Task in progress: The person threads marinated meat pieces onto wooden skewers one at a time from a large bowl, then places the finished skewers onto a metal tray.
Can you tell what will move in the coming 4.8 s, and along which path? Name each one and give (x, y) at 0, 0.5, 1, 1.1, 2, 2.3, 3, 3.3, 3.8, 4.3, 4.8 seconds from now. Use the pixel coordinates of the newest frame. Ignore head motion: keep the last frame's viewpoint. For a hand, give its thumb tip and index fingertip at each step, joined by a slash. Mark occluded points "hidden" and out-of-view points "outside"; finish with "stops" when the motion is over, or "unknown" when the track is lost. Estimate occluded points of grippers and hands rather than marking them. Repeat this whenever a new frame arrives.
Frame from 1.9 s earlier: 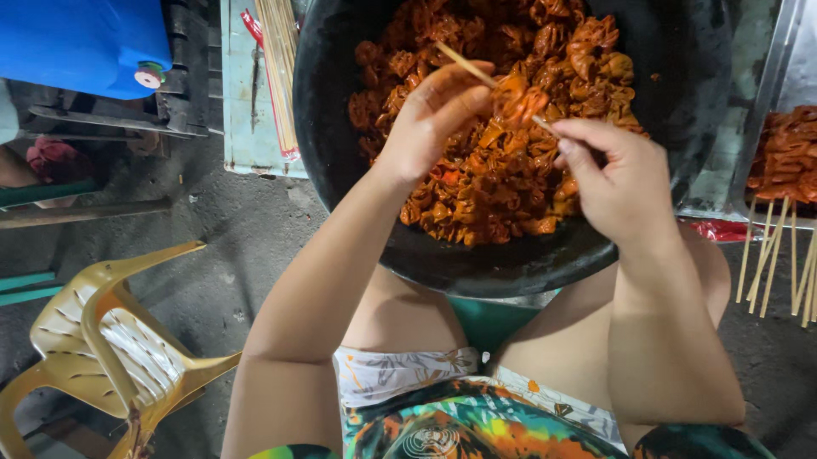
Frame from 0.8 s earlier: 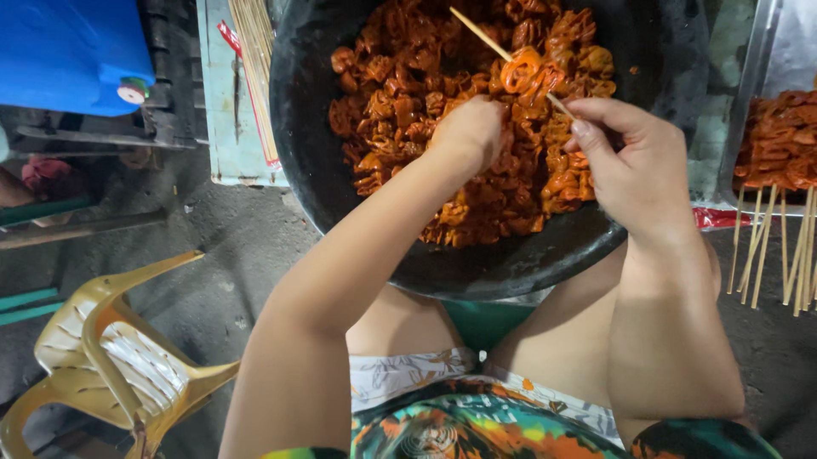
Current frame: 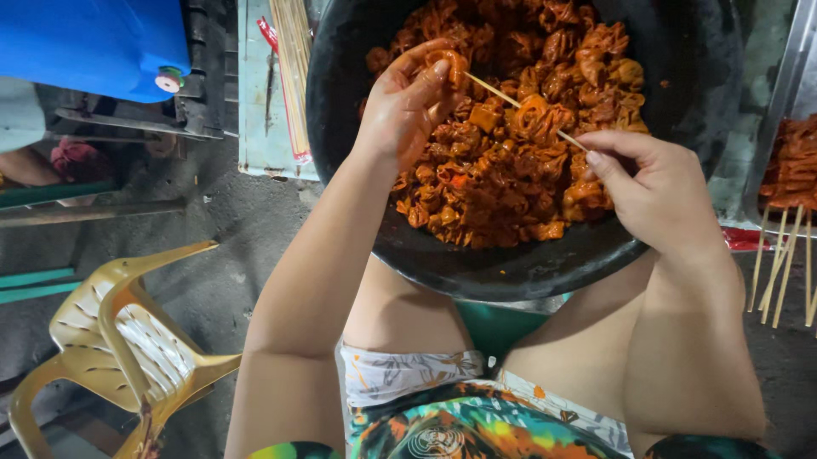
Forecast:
wooden skewer: (530, 112) (517, 124) (517, 118) (518, 116) (510, 115) (521, 103) (549, 95) (528, 113) (519, 112) (525, 110) (575, 79)
curled marinated meat piece: (539, 120) (524, 126) (521, 121) (522, 120) (516, 120) (528, 111) (553, 99) (534, 117) (527, 117) (530, 115) (584, 89)
marinated meat strip: (447, 70) (456, 79) (460, 72) (458, 69) (486, 93) (499, 75) (528, 70) (506, 96) (500, 98) (508, 97) (564, 63)
marinated meat strip: hidden hidden hidden hidden hidden hidden (450, 77) (446, 60) (460, 69) (486, 72) (547, 42)
left hand: (441, 65)/(446, 46) (450, 79)/(446, 55) (457, 75)/(450, 57) (454, 74)/(449, 57) (490, 90)/(487, 76) (495, 89)/(490, 65) (452, 80)/(462, 66) (433, 61)/(441, 41) (456, 73)/(454, 61) (481, 77)/(489, 50) (492, 95)/(501, 76)
right hand: (594, 156)/(583, 140) (573, 164)/(563, 146) (569, 156)/(563, 138) (569, 156)/(563, 138) (553, 158)/(546, 143) (564, 147)/(556, 132) (597, 147)/(589, 131) (582, 158)/(572, 143) (574, 155)/(566, 140) (568, 152)/(563, 136) (622, 136)/(618, 120)

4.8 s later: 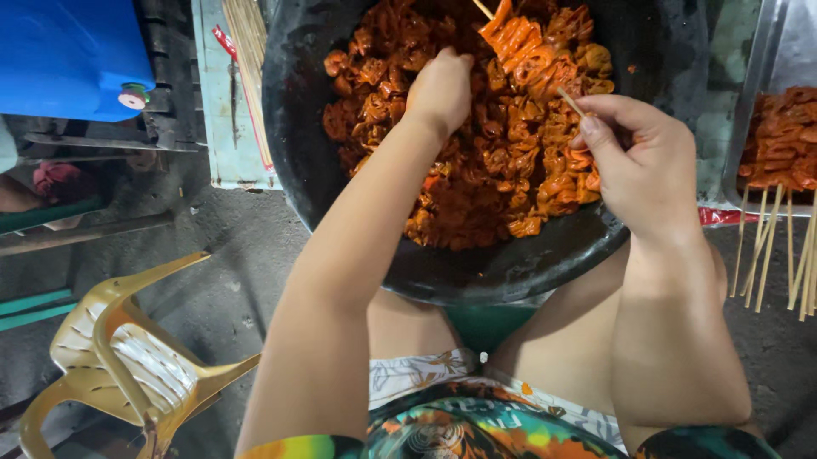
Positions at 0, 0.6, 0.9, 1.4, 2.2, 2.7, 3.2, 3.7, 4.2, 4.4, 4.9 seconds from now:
wooden skewer: (534, 64) (517, 65) (517, 64) (504, 79) (468, 100) (465, 95) (495, 68) (495, 76) (477, 106) (481, 99) (476, 106)
curled marinated meat piece: (544, 74) (527, 74) (527, 73) (513, 86) (482, 108) (479, 102) (506, 76) (506, 85) (492, 113) (497, 106) (492, 113)
marinated meat strip: (521, 48) (505, 52) (505, 50) (488, 67) (455, 93) (454, 86) (482, 56) (483, 65) (465, 99) (471, 92) (465, 99)
marinated meat strip: (500, 28) (484, 32) (485, 30) (467, 50) (431, 83) (432, 74) (461, 40) (461, 49) (441, 89) (447, 83) (440, 90)
marinated meat piece: hidden (409, 101) (403, 103) (412, 100) (375, 70) (379, 65) hidden hidden hidden hidden hidden
marinated meat strip: hidden hidden hidden hidden hidden hidden hidden (408, 92) (389, 86) (394, 80) (386, 75)
left hand: (462, 85)/(469, 64) (427, 105)/(425, 86) (418, 116)/(418, 106) (406, 90)/(405, 82) (370, 57)/(373, 50) (363, 55)/(373, 39) (410, 113)/(419, 88) (436, 107)/(414, 92) (397, 89)/(391, 65) (391, 88)/(395, 56) (371, 77)/(376, 57)
right hand: (587, 120)/(581, 104) (573, 119)/(565, 105) (572, 120)/(565, 104) (563, 126)/(556, 111) (533, 138)/(526, 121) (532, 138)/(525, 118) (557, 119)/(551, 102) (556, 125)/(549, 105) (542, 140)/(532, 120) stops

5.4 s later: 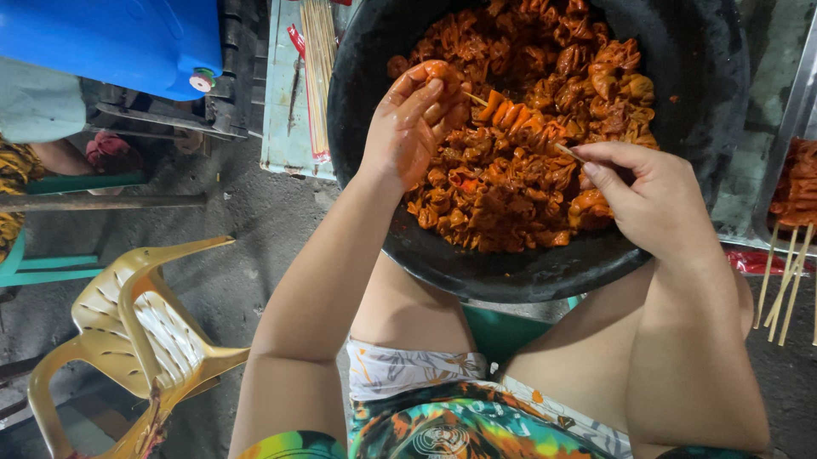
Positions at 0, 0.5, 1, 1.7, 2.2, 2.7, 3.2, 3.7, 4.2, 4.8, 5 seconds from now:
wooden skewer: (526, 126) (516, 123) (510, 111) (506, 123) (509, 120) (506, 123) (507, 117) (541, 83) (602, 161) outside outside
curled marinated meat piece: (543, 135) (532, 133) (530, 125) (525, 136) (523, 130) (521, 134) (524, 132) (555, 105) (616, 185) outside hidden
marinated meat strip: (444, 80) (458, 84) (468, 80) (464, 90) (477, 92) (470, 89) (478, 93) (515, 47) (577, 124) outside outside
left hand: (434, 84)/(438, 69) (453, 92)/(454, 79) (432, 98)/(443, 82) (444, 86)/(447, 75) (461, 96)/(457, 61) (485, 102)/(488, 80) (508, 112)/(504, 96) (480, 169)/(462, 123) (507, 248)/(511, 224) (503, 229)/(500, 210) (493, 227)/(491, 211)
right hand: (589, 167)/(582, 147) (580, 165)/(573, 148) (573, 163)/(567, 147) (571, 170)/(565, 152) (568, 169)/(560, 153) (566, 172)/(557, 156) (560, 171)/(554, 156) (590, 153)/(573, 147) (640, 234)/(637, 220) outside outside

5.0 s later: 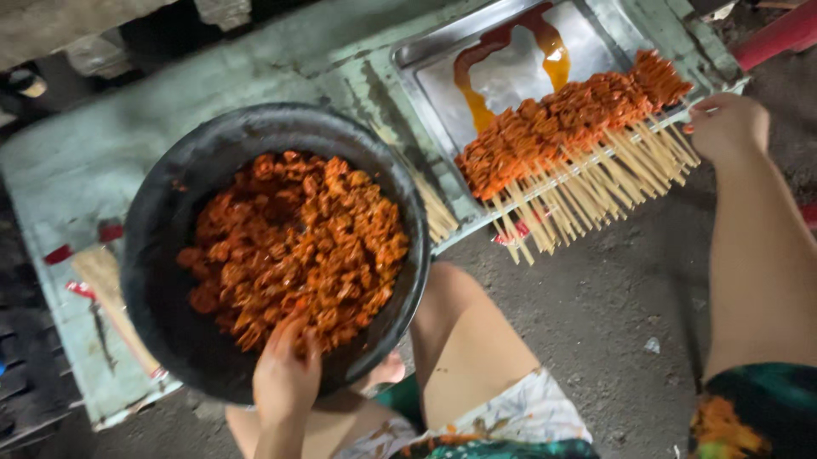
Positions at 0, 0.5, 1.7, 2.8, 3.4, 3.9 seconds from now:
wooden skewer: hidden hidden (428, 76) (317, 200) (309, 234) (306, 254)
long marinated meat strip: hidden hidden hidden (273, 237) (238, 257) (237, 256)
left hand: (309, 330)/(300, 320) (303, 341)/(299, 330) (313, 347)/(302, 334) (275, 241)/(273, 227) (244, 259)/(246, 235) (239, 262)/(229, 243)
right hand: (690, 108)/(692, 111) (663, 82)/(662, 79) (444, 112)/(441, 106) (361, 227)/(353, 221) (353, 245)/(341, 234) (351, 255)/(335, 244)

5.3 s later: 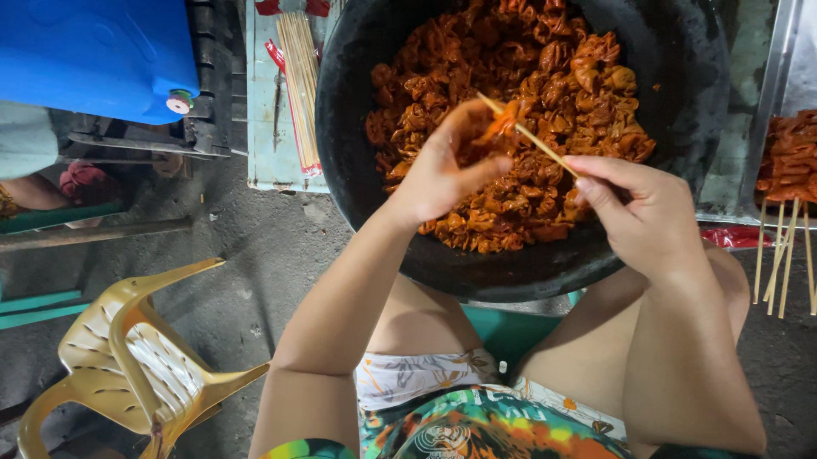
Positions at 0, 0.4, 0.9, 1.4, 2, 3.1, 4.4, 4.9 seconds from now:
wooden skewer: (534, 139) (534, 139) (522, 158) (522, 162) (520, 154) (515, 143) (650, 74) (614, 76)
long marinated meat strip: (500, 124) (486, 126) (471, 124) (479, 134) (479, 128) (519, 151) (659, 117) (629, 115)
left hand: (506, 165)/(501, 114) (455, 138)/(458, 118) (443, 113)/(450, 103) (472, 130)/(474, 114) (457, 108)/(467, 86) (471, 133)/(441, 86) (538, 75)/(516, 56) (520, 217)/(525, 180)
right hand: (580, 181)/(572, 158) (586, 183)/(575, 159) (582, 198)/(569, 174) (583, 201)/(571, 176) (578, 194)/(566, 170) (550, 191)/(546, 175) (669, 146)/(669, 143) (640, 145)/(638, 141)

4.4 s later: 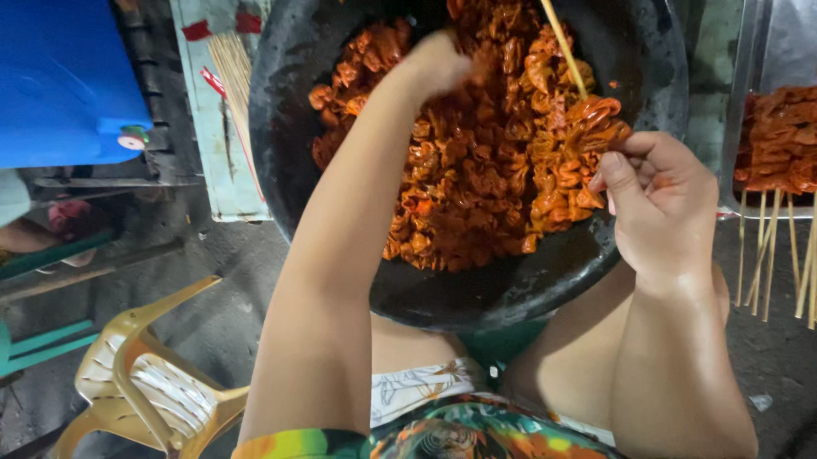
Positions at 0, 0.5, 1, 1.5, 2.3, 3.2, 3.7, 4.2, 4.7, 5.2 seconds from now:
wooden skewer: (578, 83) (541, 89) (500, 101) (484, 106) (494, 97) (509, 63) (514, 71) (462, 141) (483, 123) (485, 118)
long marinated meat strip: (594, 128) (562, 128) (522, 133) (507, 136) (516, 129) (532, 107) (534, 107) (492, 159) (513, 144) (513, 141)
marinated meat piece: hidden hidden hidden hidden hidden hidden (451, 110) (381, 121) (398, 110) (410, 93)
left hand: (483, 77)/(460, 56) (470, 237)/(472, 197) (415, 242)/(413, 217) (417, 233)/(418, 216) (419, 261)/(416, 236) (416, 115)/(419, 102) (456, 123)/(464, 104) (374, 126)/(375, 109) (402, 129)/(406, 115) (414, 103)/(416, 93)
right hand: (606, 158)/(606, 153) (576, 159)/(574, 155) (539, 160)/(538, 158) (528, 162)/(527, 158) (535, 158)/(536, 154) (548, 148)/(547, 140) (552, 150)/(551, 141) (525, 177)/(528, 164) (541, 172)/(540, 164) (546, 167)/(544, 160)

